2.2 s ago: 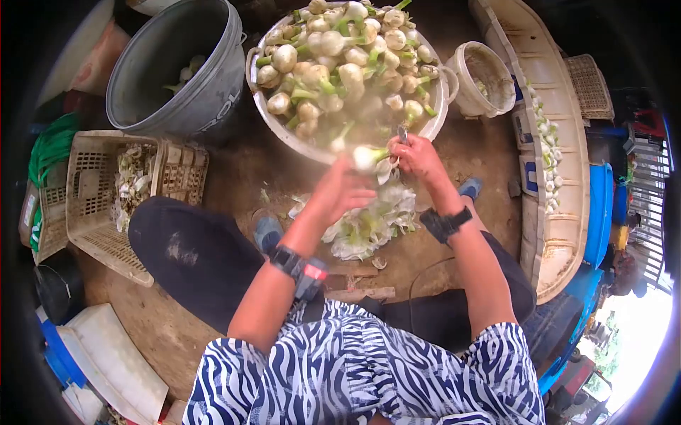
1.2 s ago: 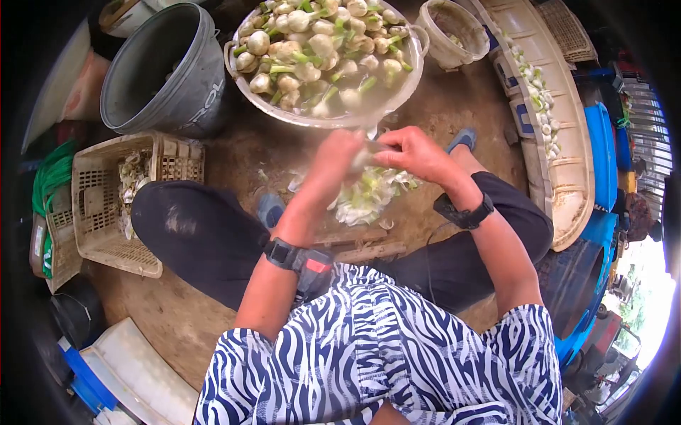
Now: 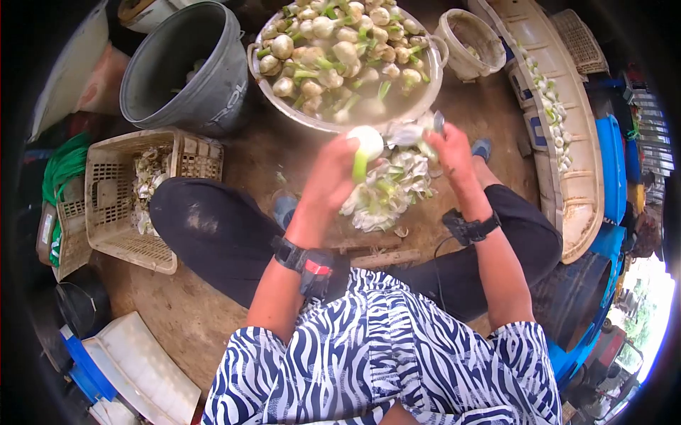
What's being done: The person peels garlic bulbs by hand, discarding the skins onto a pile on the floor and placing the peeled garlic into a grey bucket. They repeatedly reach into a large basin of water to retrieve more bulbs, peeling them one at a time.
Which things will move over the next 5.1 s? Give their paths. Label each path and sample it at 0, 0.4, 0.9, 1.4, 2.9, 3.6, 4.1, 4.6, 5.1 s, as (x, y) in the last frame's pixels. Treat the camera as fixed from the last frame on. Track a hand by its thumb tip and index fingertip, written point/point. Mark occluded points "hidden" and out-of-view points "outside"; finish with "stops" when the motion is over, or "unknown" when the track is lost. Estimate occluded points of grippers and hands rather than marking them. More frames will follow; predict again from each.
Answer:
small knife: (438, 123) (399, 134) (400, 148) (531, 115) hidden (411, 153) (411, 150) (418, 147) (396, 188)
garlic bulb with green stem: (365, 143) (369, 141) (350, 127) (496, 96) hidden hidden hidden hidden hidden
garlic bulb with green stem: hidden hidden hidden (372, 105) (381, 167) (388, 167) (381, 164) (375, 158) (362, 145)
left hand: (362, 143)/(375, 131) (363, 148)/(371, 132) (334, 132)/(354, 122) (353, 150)/(359, 153) (380, 149)/(383, 151) (389, 170)/(394, 158) (391, 174)/(389, 158) (381, 159)/(382, 147) (340, 140)/(357, 130)
right hand: (424, 130)/(420, 120) (387, 143)/(398, 145) (387, 157)/(387, 141) (511, 109)/(503, 108) (413, 175)/(418, 175) (410, 162)/(418, 159) (400, 167)/(393, 162) (404, 153)/(400, 156) (401, 195)/(403, 187)

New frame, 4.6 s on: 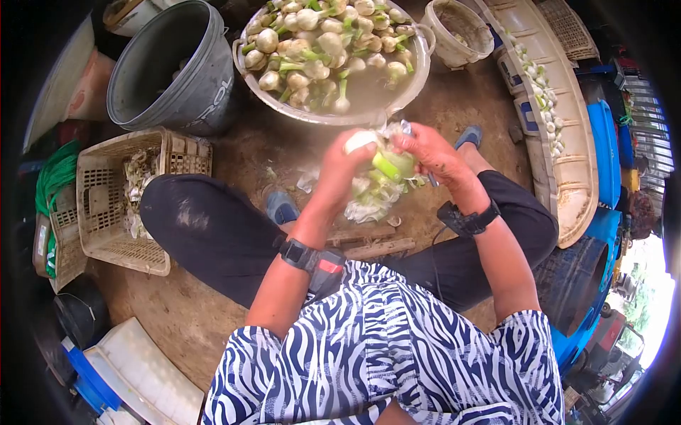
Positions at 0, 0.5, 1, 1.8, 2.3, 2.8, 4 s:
small knife: (408, 132) (387, 176) (389, 127) (437, 146) (472, 136) (441, 71) (383, 137)
garlic bulb with green stem: (364, 146) (351, 132) (361, 133) (397, 133) (432, 135) hidden hidden
garlic bulb with green stem: (396, 71) (396, 71) (396, 71) (396, 71) (396, 71) (396, 71) (367, 142)
left hand: (371, 146)/(371, 135) (327, 129)/(345, 118) (359, 142)/(364, 122) (343, 144)/(346, 135) (351, 150)/(352, 119) (353, 136)/(351, 127) (367, 125)/(370, 131)
right hand: (393, 139)/(389, 142) (393, 183)/(394, 175) (383, 133)/(391, 138) (423, 120)/(414, 121) (468, 127)/(454, 120) (426, 70)/(423, 77) (400, 153)/(397, 153)

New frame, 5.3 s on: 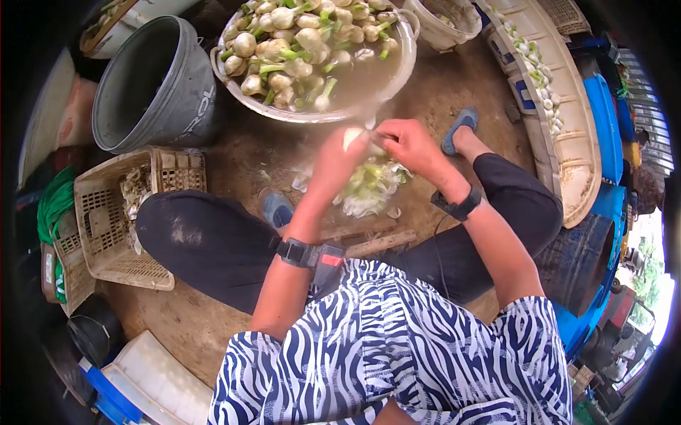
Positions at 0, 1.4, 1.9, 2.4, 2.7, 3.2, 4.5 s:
small knife: (383, 135) (422, 116) (414, 124) (404, 134) (378, 141) (482, 118) (357, 123)
garlic bulb with green stem: (354, 139) (356, 134) (331, 125) (311, 126) (342, 127) (448, 92) hidden
garlic bulb with green stem: (322, 102) (322, 102) (322, 102) (322, 102) (322, 102) (322, 102) (334, 131)
left hand: (365, 141)/(356, 123) (358, 143)/(362, 126) (317, 125)/(330, 118) (312, 123)/(309, 121) (345, 132)/(344, 127) (353, 170)/(352, 147) (327, 119)/(336, 114)
right hand: (378, 141)/(381, 140) (409, 114)/(404, 118) (384, 169)/(382, 158) (390, 149)/(390, 137) (367, 146)/(371, 125) (481, 90)/(474, 85) (372, 139)/(374, 137)

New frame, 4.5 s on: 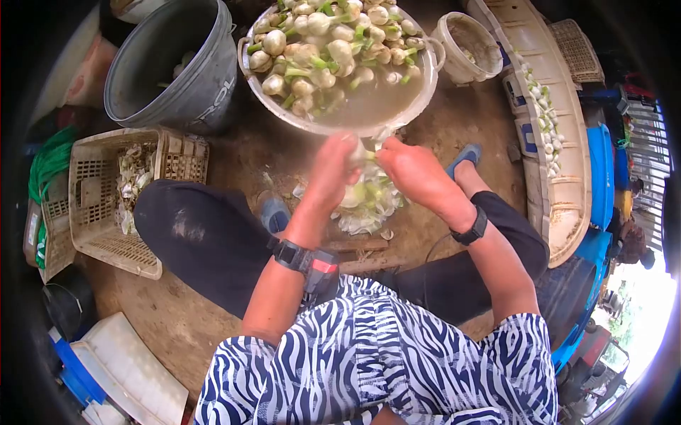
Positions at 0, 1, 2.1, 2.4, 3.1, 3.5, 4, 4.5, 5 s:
small knife: (378, 147) (394, 157) (434, 151) (393, 146) (420, 157) (434, 164) (412, 157) (393, 152) (391, 156)
garlic bulb with green stem: (356, 152) (374, 170) (356, 154) (367, 153) (370, 147) (411, 142) hidden hidden hidden
small garlic bulb with green stem: hidden hidden (348, 99) (348, 99) (348, 99) (348, 99) (348, 99) (361, 137) (365, 156)
left hand: (350, 138)/(358, 134) (378, 184)/(383, 165) (341, 149)/(360, 141) (364, 154)/(375, 143) (364, 148)/(376, 145) (356, 163)/(363, 163) (356, 170)/(351, 168) (352, 134)/(362, 134) (368, 167)/(365, 138)
right hand: (390, 165)/(391, 163) (391, 163)/(396, 160) (426, 148)/(423, 141) (387, 152)/(391, 142) (380, 157)/(379, 137) (441, 132)/(434, 132) (371, 98)/(366, 88) (360, 115)/(361, 129) (393, 168)/(390, 164)

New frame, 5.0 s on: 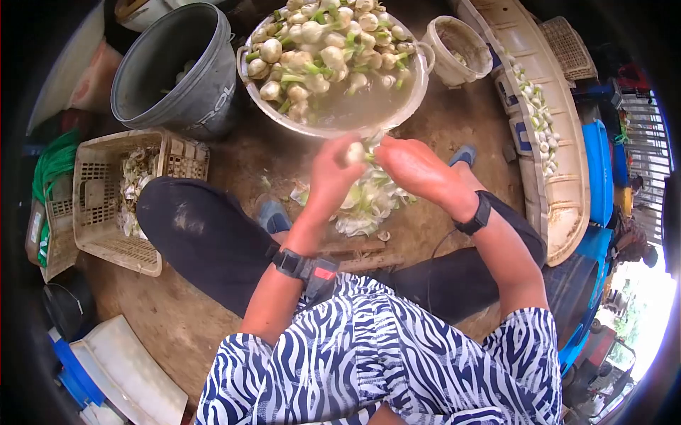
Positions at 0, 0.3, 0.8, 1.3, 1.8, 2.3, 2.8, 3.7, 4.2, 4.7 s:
small knife: (383, 154) (381, 157) (378, 161) (385, 155) (435, 128) hidden hidden (384, 152) (255, 13) (369, 114)
small garlic bulb with green stem: (356, 153) (363, 165) (363, 161) (366, 165) (367, 169) (358, 157) (356, 149) (364, 145) (226, 54) (174, 100)
left hand: (360, 164)/(356, 137) (369, 178)/(370, 154) (368, 168)/(368, 152) (370, 173)/(370, 153) (372, 179)/(375, 171) (360, 159)/(363, 150) (348, 149)/(356, 143) (335, 141)/(337, 146) (314, 153)/(314, 151) (344, 168)/(340, 162)
right hand: (383, 163)/(381, 160) (394, 172)/(394, 172) (379, 161)/(388, 158) (381, 159)/(381, 161) (416, 132)/(413, 132) (369, 160)/(374, 156) (368, 167)/(370, 158) (371, 127)/(364, 128) (226, 37)/(228, 36) (351, 86)/(355, 93)

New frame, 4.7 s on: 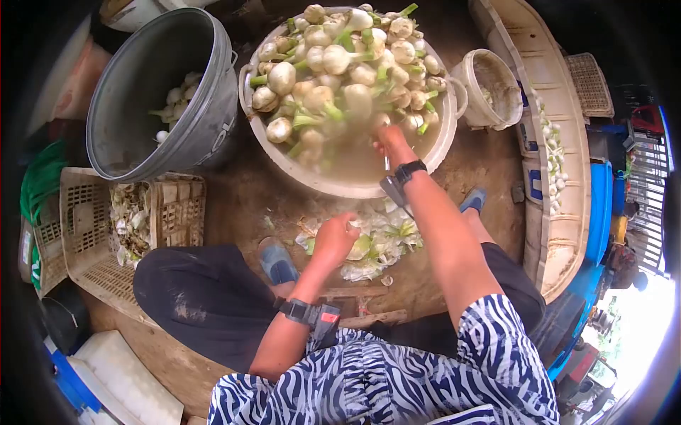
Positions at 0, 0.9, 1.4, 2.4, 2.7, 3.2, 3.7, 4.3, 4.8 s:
small knife: (386, 159) (390, 247) (397, 258) (408, 241) (399, 260) (408, 240) (420, 237) hidden hidden
garlic bulb with green stem: (381, 123) (375, 244) (385, 259) (379, 262) (383, 259) (385, 252) (384, 251) (362, 220) (380, 248)
left hand: (358, 230)/(353, 219) (370, 227)/(381, 234) (382, 244)/(390, 249) (379, 246)/(385, 247) (385, 249)/(392, 241) (391, 270)/(396, 235) (395, 266)/(397, 241) (342, 232)/(357, 205) (385, 268)/(383, 225)
right hand: (369, 125)/(372, 132) (395, 253)/(397, 252) (400, 262)/(405, 261) (407, 248)/(414, 239) (397, 266)/(406, 264) (407, 250)/(411, 249) (411, 244)/(405, 235) (406, 246)/(416, 232) (407, 243)/(411, 242)

